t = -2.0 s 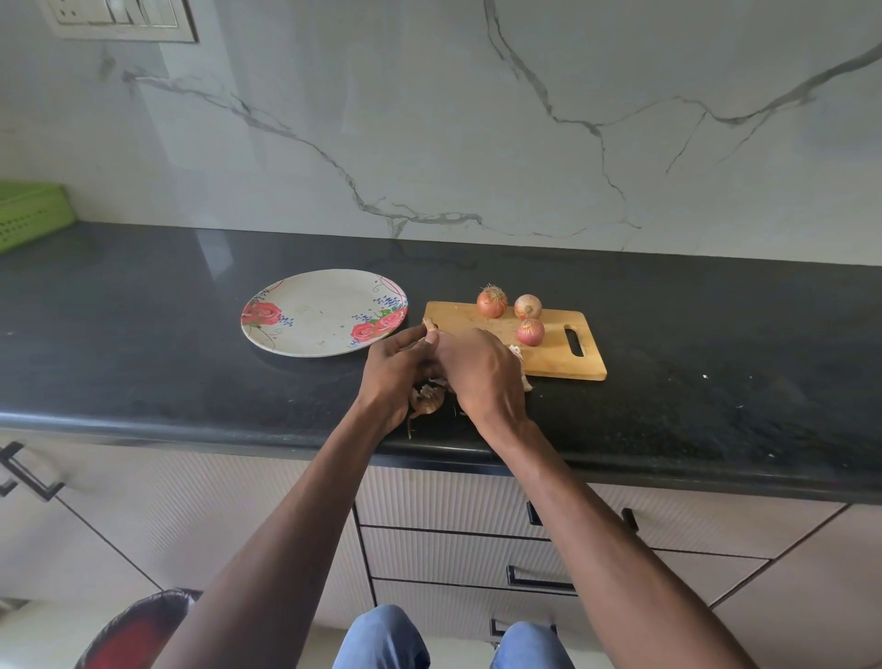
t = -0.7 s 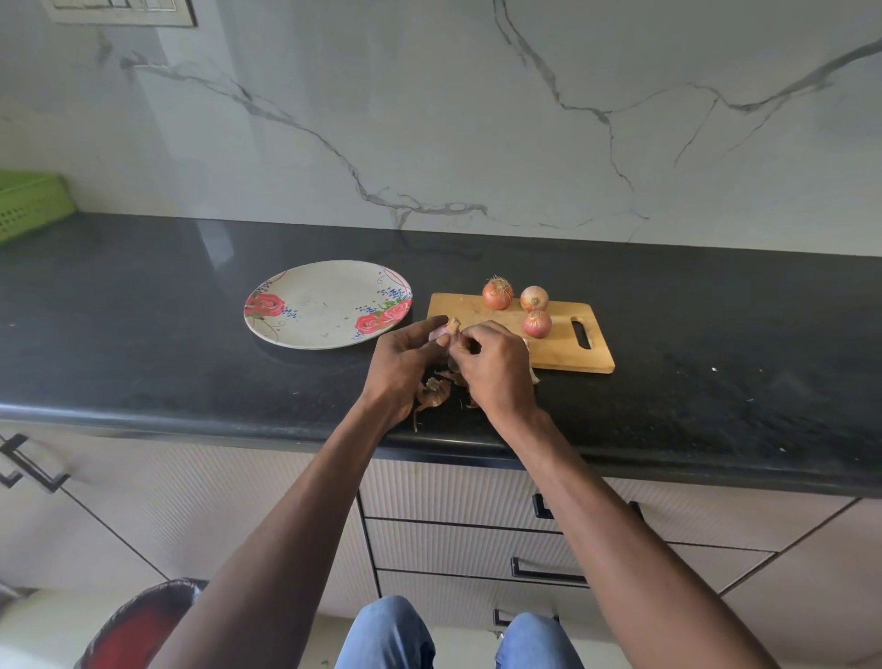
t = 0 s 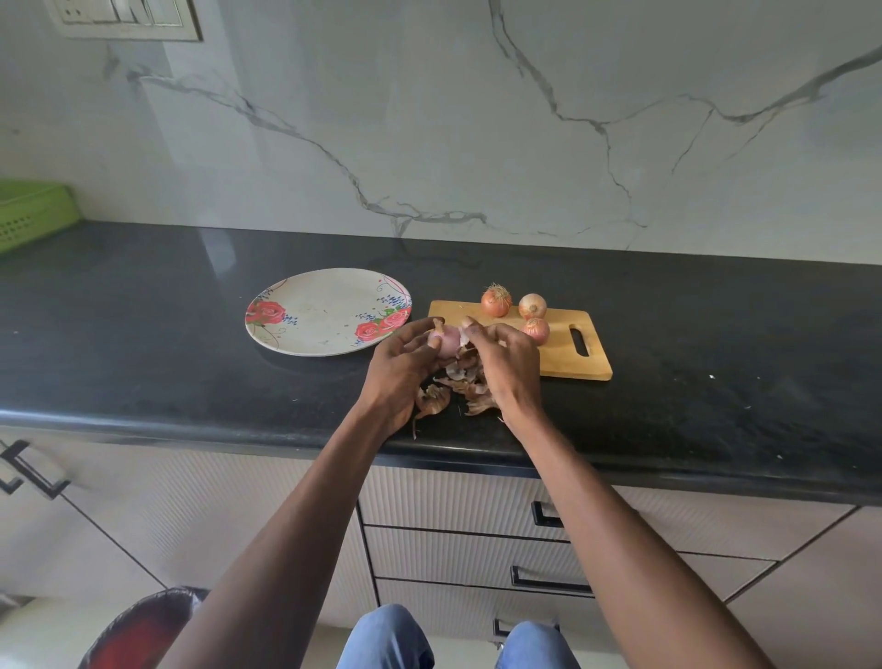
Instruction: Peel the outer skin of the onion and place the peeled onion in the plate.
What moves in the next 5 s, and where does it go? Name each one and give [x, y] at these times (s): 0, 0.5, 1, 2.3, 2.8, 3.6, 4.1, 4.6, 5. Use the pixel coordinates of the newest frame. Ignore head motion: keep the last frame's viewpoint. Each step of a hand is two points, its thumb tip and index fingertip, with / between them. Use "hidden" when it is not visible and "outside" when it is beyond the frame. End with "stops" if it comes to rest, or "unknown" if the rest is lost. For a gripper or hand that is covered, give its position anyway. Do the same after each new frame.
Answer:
pale purple onion: [446, 341] [448, 336] [449, 337] [439, 339] [443, 344] [432, 337] [437, 347] [418, 334] [427, 340]
left hand: [438, 342]/[442, 328] [451, 337]/[446, 329] [452, 344]/[446, 333] [432, 333]/[438, 331] [441, 338]/[446, 338] [422, 324]/[435, 330] [427, 316]/[449, 338] [406, 312]/[425, 333] [423, 316]/[435, 341]
right hand: [467, 322]/[477, 357] [469, 335]/[464, 327] [494, 327]/[493, 329] [447, 336]/[449, 324] [456, 343]/[465, 355] [474, 329]/[471, 326] [454, 330]/[460, 355] [480, 325]/[478, 339] [435, 339]/[449, 355]

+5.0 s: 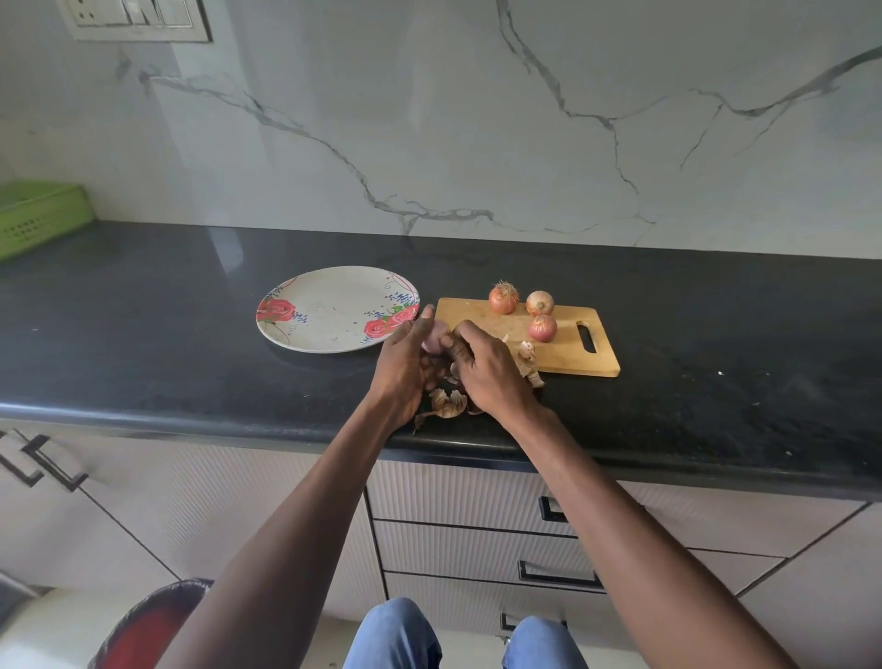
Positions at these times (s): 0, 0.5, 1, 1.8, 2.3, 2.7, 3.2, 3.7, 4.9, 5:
pale purple onion: [436, 337] [458, 330] [447, 324] [448, 322] [444, 326] [448, 323] stops
left hand: [432, 313]/[444, 337] [471, 323]/[467, 317] [436, 301]/[448, 324] [445, 299]/[447, 307] [438, 300]/[441, 325] [456, 309]/[444, 313] [445, 306]/[439, 315] [459, 314]/[453, 319] [441, 311]/[446, 324] [438, 312]/[445, 325]
right hand: [444, 336]/[457, 351] [478, 325]/[477, 341] [467, 319]/[473, 314] [476, 333]/[473, 329] [469, 335]/[465, 339] [472, 329]/[470, 338] [456, 329]/[468, 345] [461, 320]/[473, 353] [465, 327]/[473, 345] [463, 323]/[469, 345]

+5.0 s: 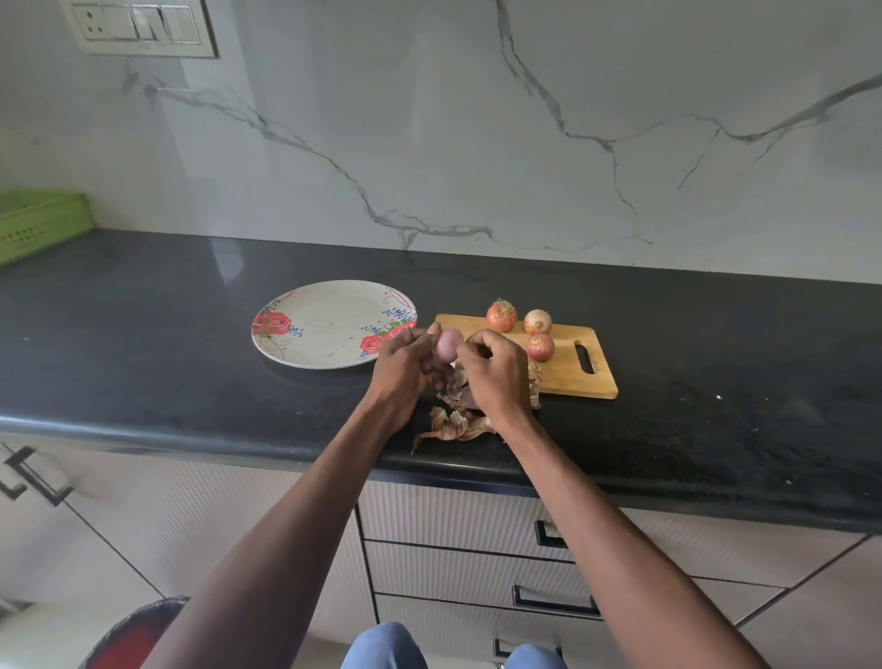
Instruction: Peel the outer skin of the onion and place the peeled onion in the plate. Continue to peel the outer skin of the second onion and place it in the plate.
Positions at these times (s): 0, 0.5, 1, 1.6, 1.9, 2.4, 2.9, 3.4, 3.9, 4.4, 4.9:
pale purple onion: [448, 345] [422, 322] [319, 320] [271, 327] stops
small red onion: [540, 348] [540, 348] [540, 348] [540, 348] [540, 348] [540, 348] [540, 349] [533, 327] [471, 343] [477, 360] [483, 361]
left hand: [435, 330]/[441, 343] [409, 316]/[424, 321] [329, 327]/[315, 307] [282, 323]/[265, 314] [290, 329]/[262, 316] [366, 333]/[365, 333] [511, 375]/[492, 330] [490, 325]/[481, 312] [477, 358]/[465, 330] [481, 377]/[474, 350] [487, 375]/[480, 344]
right hand: [460, 342]/[466, 365] [466, 336]/[468, 350] [402, 339]/[392, 332] [343, 339]/[340, 339] [344, 341]/[340, 339] [442, 300]/[431, 291] [551, 340]/[557, 341] [527, 348]/[544, 318] [503, 349]/[499, 339] [492, 357]/[490, 351] [505, 355]/[502, 359]

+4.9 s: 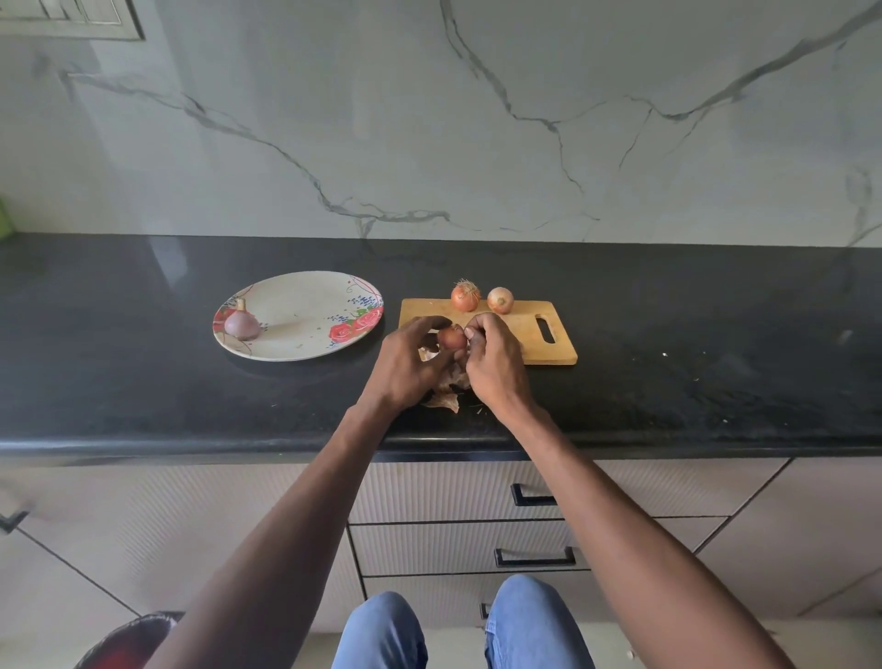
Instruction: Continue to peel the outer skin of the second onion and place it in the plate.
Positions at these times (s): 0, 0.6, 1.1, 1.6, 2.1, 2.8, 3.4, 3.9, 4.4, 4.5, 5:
small red onion: [452, 338] [441, 323] [444, 330] [440, 329] [443, 337] [441, 341] [442, 338] stops
left hand: [457, 351]/[448, 322] [446, 327]/[440, 312] [437, 328]/[445, 319] [437, 329]/[445, 317] [437, 333]/[442, 331] [437, 334]/[441, 333] [440, 331]/[438, 331] [439, 328]/[441, 318] [446, 340]/[441, 324] [447, 335]/[437, 324] [432, 327]/[431, 327]
right hand: [473, 331]/[470, 334] [456, 330]/[460, 308] [461, 341]/[456, 329] [460, 343]/[450, 324] [443, 351]/[446, 336] [448, 353]/[449, 350] [447, 350]/[446, 334] [456, 330]/[461, 316] [459, 342]/[457, 332] [454, 337]/[454, 328] [452, 332]/[450, 322]

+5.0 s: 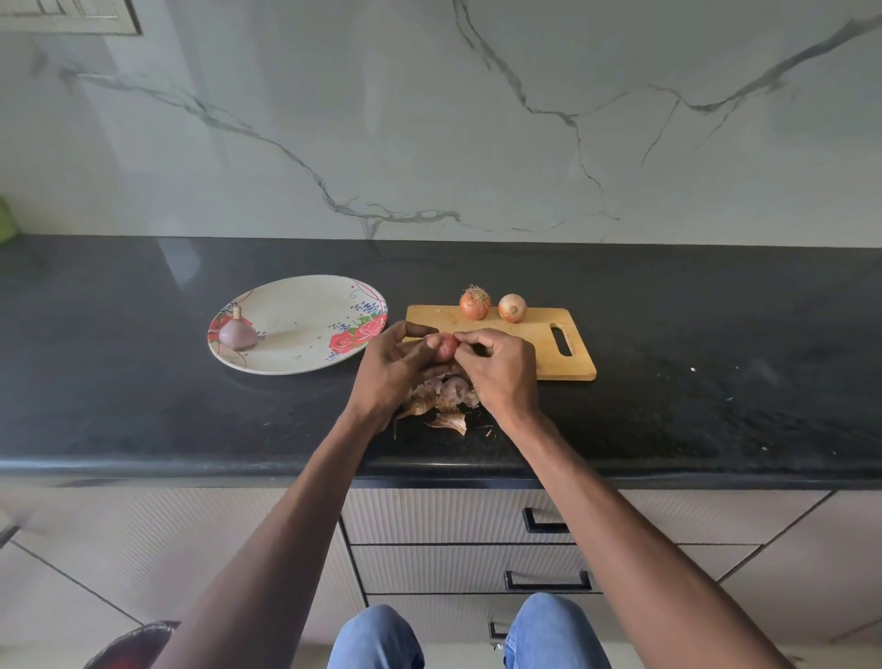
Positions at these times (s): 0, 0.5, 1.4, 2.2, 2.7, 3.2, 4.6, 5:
small red onion: [445, 346] [441, 352] [439, 347] [424, 355] [435, 352] [419, 346] [434, 349] [433, 349]
left hand: [437, 340]/[437, 340] [438, 342]/[438, 346] [433, 341]/[435, 340] [419, 332]/[425, 349] [431, 338]/[434, 345] [408, 324]/[421, 345] [429, 344]/[434, 336] [427, 343]/[432, 336]
right hand: [459, 346]/[457, 334] [457, 346]/[451, 356] [459, 348]/[454, 331] [436, 363]/[434, 355] [450, 349]/[446, 348] [452, 349]/[448, 352] [447, 353]/[444, 346] [445, 353]/[443, 344]

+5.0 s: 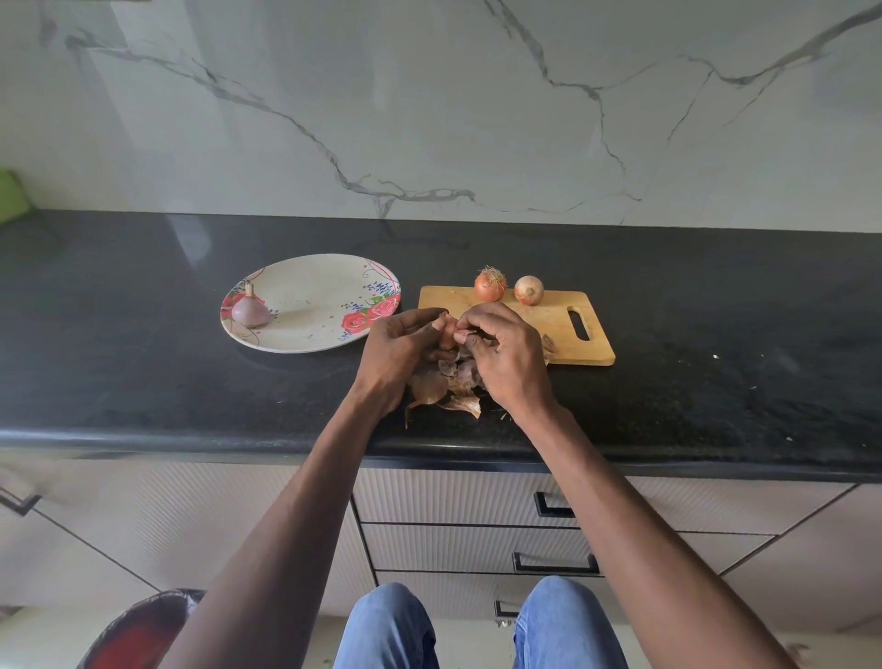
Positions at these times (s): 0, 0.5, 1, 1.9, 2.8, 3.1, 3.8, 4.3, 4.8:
right hand: [460, 335]/[459, 326] [462, 333]/[463, 318] [463, 339]/[453, 332] [457, 329]/[469, 301] [463, 341]/[459, 310] stops

